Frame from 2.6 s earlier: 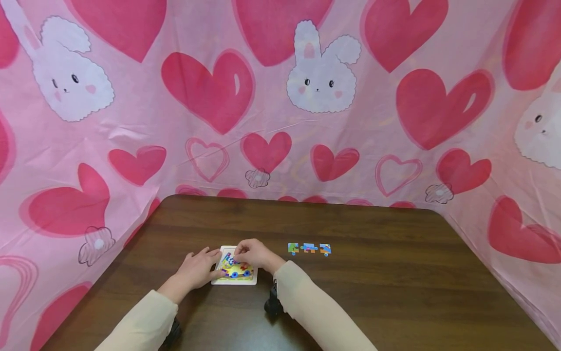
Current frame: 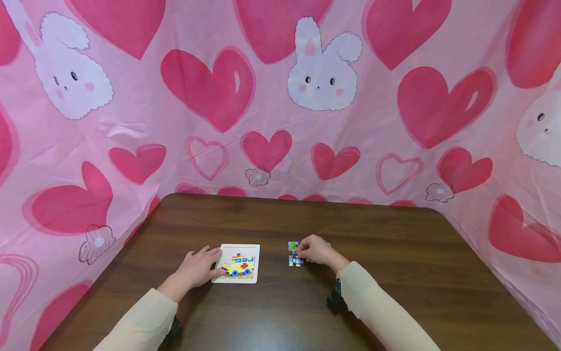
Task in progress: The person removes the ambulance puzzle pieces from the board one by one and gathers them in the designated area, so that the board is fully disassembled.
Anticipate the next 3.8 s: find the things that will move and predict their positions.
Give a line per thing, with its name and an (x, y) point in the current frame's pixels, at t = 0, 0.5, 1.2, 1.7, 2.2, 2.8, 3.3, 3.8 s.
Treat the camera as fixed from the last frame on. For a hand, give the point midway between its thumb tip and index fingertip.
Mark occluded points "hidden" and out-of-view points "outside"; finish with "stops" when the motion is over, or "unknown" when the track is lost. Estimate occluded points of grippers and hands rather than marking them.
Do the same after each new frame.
right hand: (297, 259) (297, 257) (275, 245) (254, 254) (239, 263) stops

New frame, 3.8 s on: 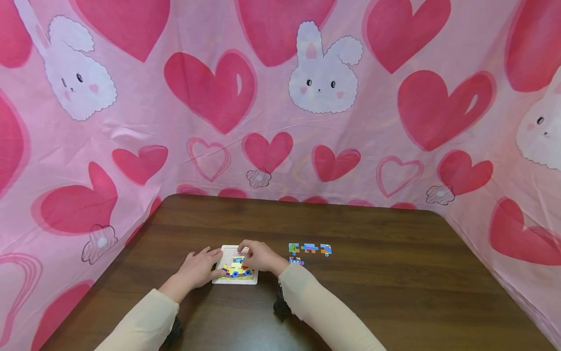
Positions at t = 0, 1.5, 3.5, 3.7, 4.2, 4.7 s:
yellow puzzle piece with siren: (238, 260) (254, 256) (312, 264) stops
right hand: (238, 262) (255, 254) (314, 259) (314, 259) (314, 257) (289, 247)

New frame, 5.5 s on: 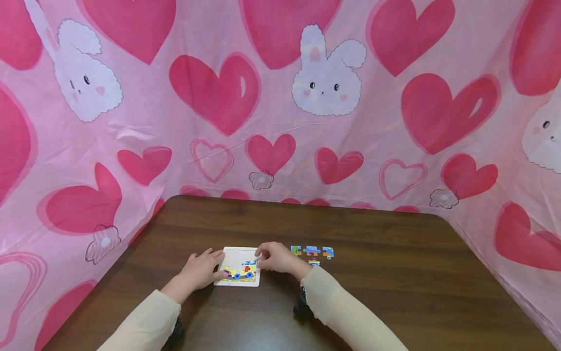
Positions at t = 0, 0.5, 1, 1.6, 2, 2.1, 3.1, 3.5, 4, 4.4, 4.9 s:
puzzle piece with red cross: (250, 266) (249, 266) (250, 266) (249, 265) (249, 267) (249, 267) (248, 268) (249, 266) (255, 257) (275, 246) (299, 242)
right hand: (255, 266) (251, 271) (252, 271) (250, 271) (251, 274) (251, 274) (252, 272) (251, 273) (256, 263) (276, 250) (301, 244)

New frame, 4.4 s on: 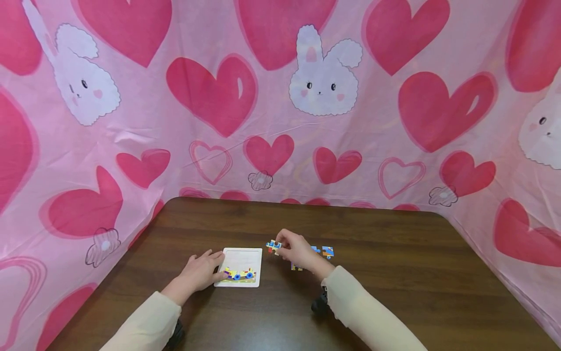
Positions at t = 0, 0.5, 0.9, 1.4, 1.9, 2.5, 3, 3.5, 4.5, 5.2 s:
puzzle piece with red cross: (274, 247) (298, 242) (316, 247) (327, 260) (328, 266) stops
right hand: (275, 250) (301, 244) (320, 249) (331, 262) (333, 267) (333, 270) (333, 270) (319, 255) (245, 262) (230, 274)

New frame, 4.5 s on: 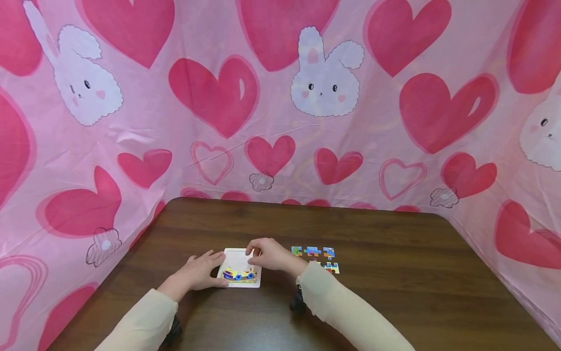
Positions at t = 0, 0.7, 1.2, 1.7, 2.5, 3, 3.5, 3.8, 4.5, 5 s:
right hand: (246, 262) (231, 275) (228, 277) stops

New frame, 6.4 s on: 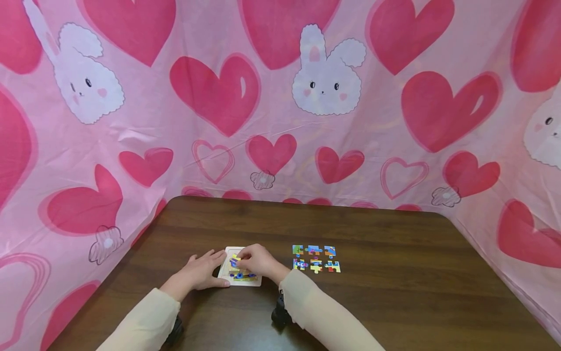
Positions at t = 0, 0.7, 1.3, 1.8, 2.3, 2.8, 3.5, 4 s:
corner puzzle piece with ambulance bumper: (234, 263) (268, 261) (293, 271) (300, 282) stops
right hand: (234, 267) (269, 263) (296, 273) (303, 282) (303, 285) (302, 285) (304, 285) (301, 275)

